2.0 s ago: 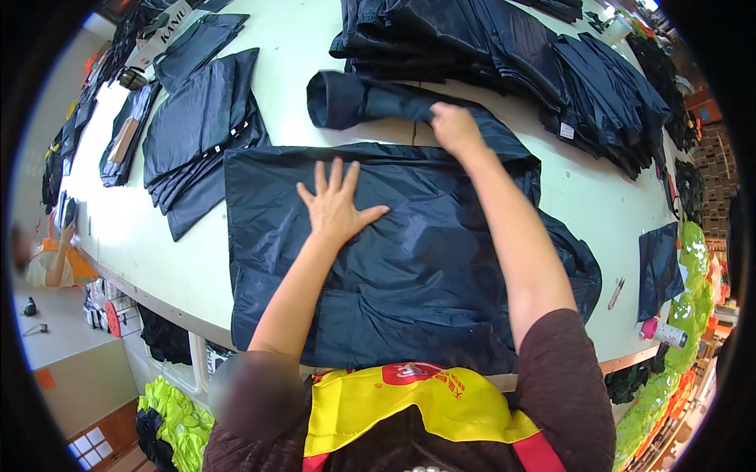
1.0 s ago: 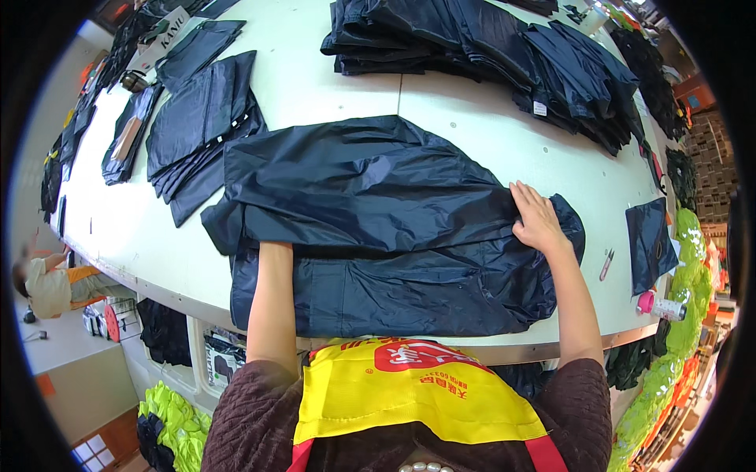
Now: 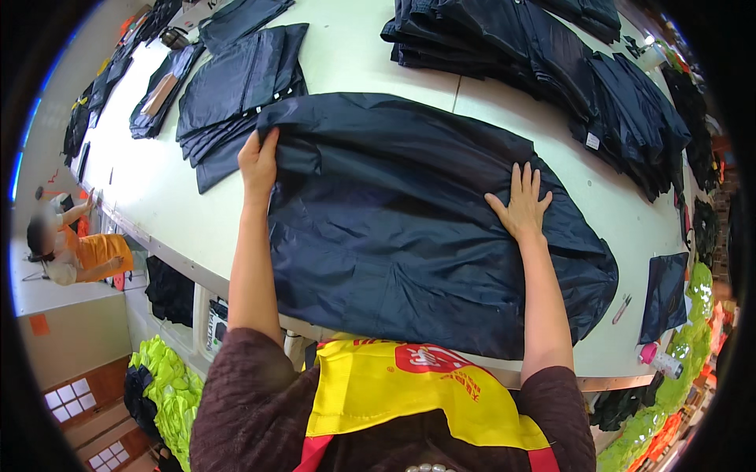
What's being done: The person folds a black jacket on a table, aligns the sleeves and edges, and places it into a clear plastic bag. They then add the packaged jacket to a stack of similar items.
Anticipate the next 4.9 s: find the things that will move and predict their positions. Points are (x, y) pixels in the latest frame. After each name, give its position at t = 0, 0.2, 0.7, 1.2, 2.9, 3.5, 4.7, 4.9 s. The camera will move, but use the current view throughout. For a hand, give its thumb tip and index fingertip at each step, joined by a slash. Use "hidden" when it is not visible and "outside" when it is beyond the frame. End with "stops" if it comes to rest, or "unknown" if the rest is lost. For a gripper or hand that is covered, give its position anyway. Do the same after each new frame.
dark navy jacket: (419, 224) (423, 231) (427, 227) (416, 273) (479, 283) (479, 298) (488, 293) (478, 299)
folded dark navy pants: (638, 100) (638, 100) (638, 100) (638, 100) (638, 100) (650, 105) (664, 100) (584, 154)
left hand: (282, 137)/(281, 139) (293, 145)/(281, 132) (314, 141)/(290, 116) (269, 204)/(270, 197) (398, 246)/(388, 235) (397, 254)/(385, 252) (400, 256)/(390, 254) (407, 270)/(398, 259)
right hand: (487, 199)/(513, 168) (501, 202)/(524, 171) (535, 171)/(553, 146) (545, 294)/(546, 286) (363, 347)/(372, 333) (678, 138)/(658, 143) (689, 142)/(690, 132) (629, 246)/(634, 238)

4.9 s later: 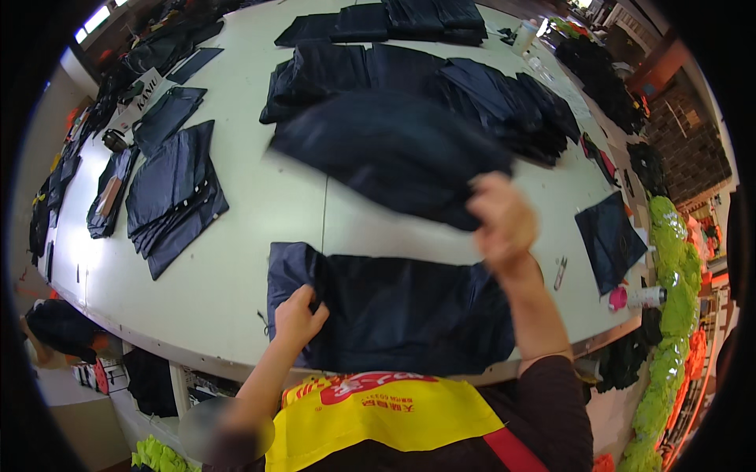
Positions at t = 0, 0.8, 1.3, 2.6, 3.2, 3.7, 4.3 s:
dark navy jacket: (396, 315) (421, 337) (415, 340) (356, 314) (334, 337) (338, 322) (334, 328)
folded dark navy pants: (396, 153) (332, 317) (358, 326) hidden hidden hidden hidden
left hand: (323, 304)/(314, 297) (345, 386)/(340, 362) (357, 347)/(351, 307) (364, 382)/(366, 357) (361, 341)/(363, 306) (332, 380)/(341, 359) (310, 377)/(319, 359)
right hand: (487, 209)/(478, 198) (404, 352)/(384, 354) (459, 335)/(465, 315) (294, 342)/(282, 317) (408, 372)/(406, 364) (381, 307)/(404, 271) (345, 308)/(358, 276)

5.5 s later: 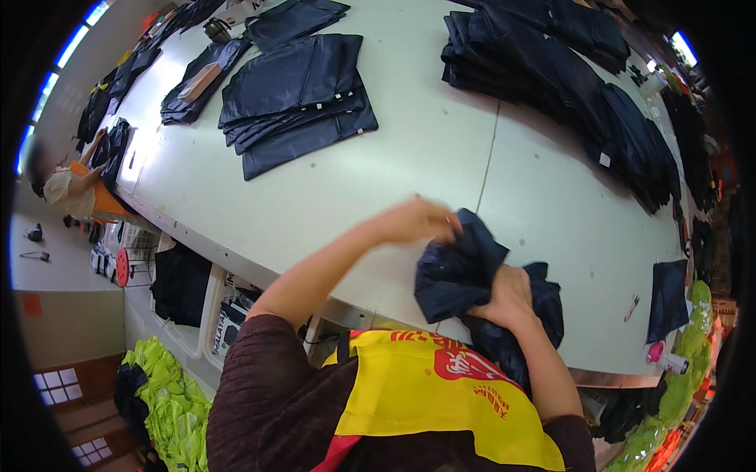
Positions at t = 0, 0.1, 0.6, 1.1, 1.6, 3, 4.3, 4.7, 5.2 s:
dark navy jacket: (484, 289) (501, 284) (527, 283) (550, 299) (562, 327) (525, 322) (498, 293) (496, 280) (499, 279)
dark navy storage pouch: (292, 77) (292, 77) (291, 76) (440, 231) (465, 252) (547, 214) (534, 234) (527, 222) (521, 219)
left hand: (440, 230)/(444, 222) (381, 146)/(384, 135) (306, 108)/(308, 102) (453, 311)/(462, 297) (467, 286)/(467, 278) (483, 298)/(486, 270) (482, 308)/(484, 292) (486, 315)/(478, 319) (508, 274)/(510, 261)
right hand: (475, 309)/(496, 274) (492, 304)/(512, 269) (521, 297)/(540, 258) (540, 306)/(564, 272) (555, 326)/(583, 291) (537, 280)/(534, 259) (502, 329)/(521, 285) (496, 280)/(493, 257) (497, 279)/(489, 259)

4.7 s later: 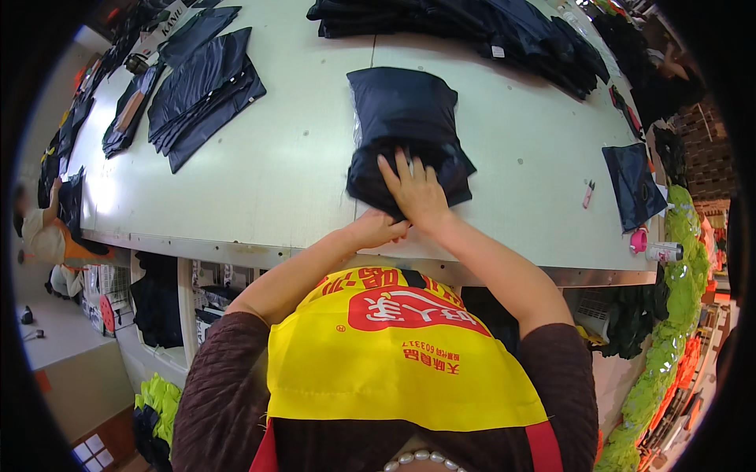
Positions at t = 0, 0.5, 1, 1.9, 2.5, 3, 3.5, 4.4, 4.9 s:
dark navy jacket: (402, 183) (405, 182) (406, 179) (414, 197) hidden hidden (407, 207) (402, 194) (396, 178)
dark navy storage pouch: (404, 112) (390, 108) (389, 100) (390, 109) (384, 98) (378, 100) (417, 128) (423, 124) (425, 117)
left hand: (407, 224)/(402, 232) (397, 164)/(392, 149) (394, 131)/(390, 129) (418, 153)/(407, 150) (415, 153)/(408, 147) (416, 157)/(411, 149) (375, 186)/(393, 145) (378, 201)/(373, 197) (385, 206)/(386, 196)
right hand: (400, 182)/(384, 157) (405, 184)/(386, 164) (388, 144)/(392, 132) (386, 113)/(392, 93) unknown

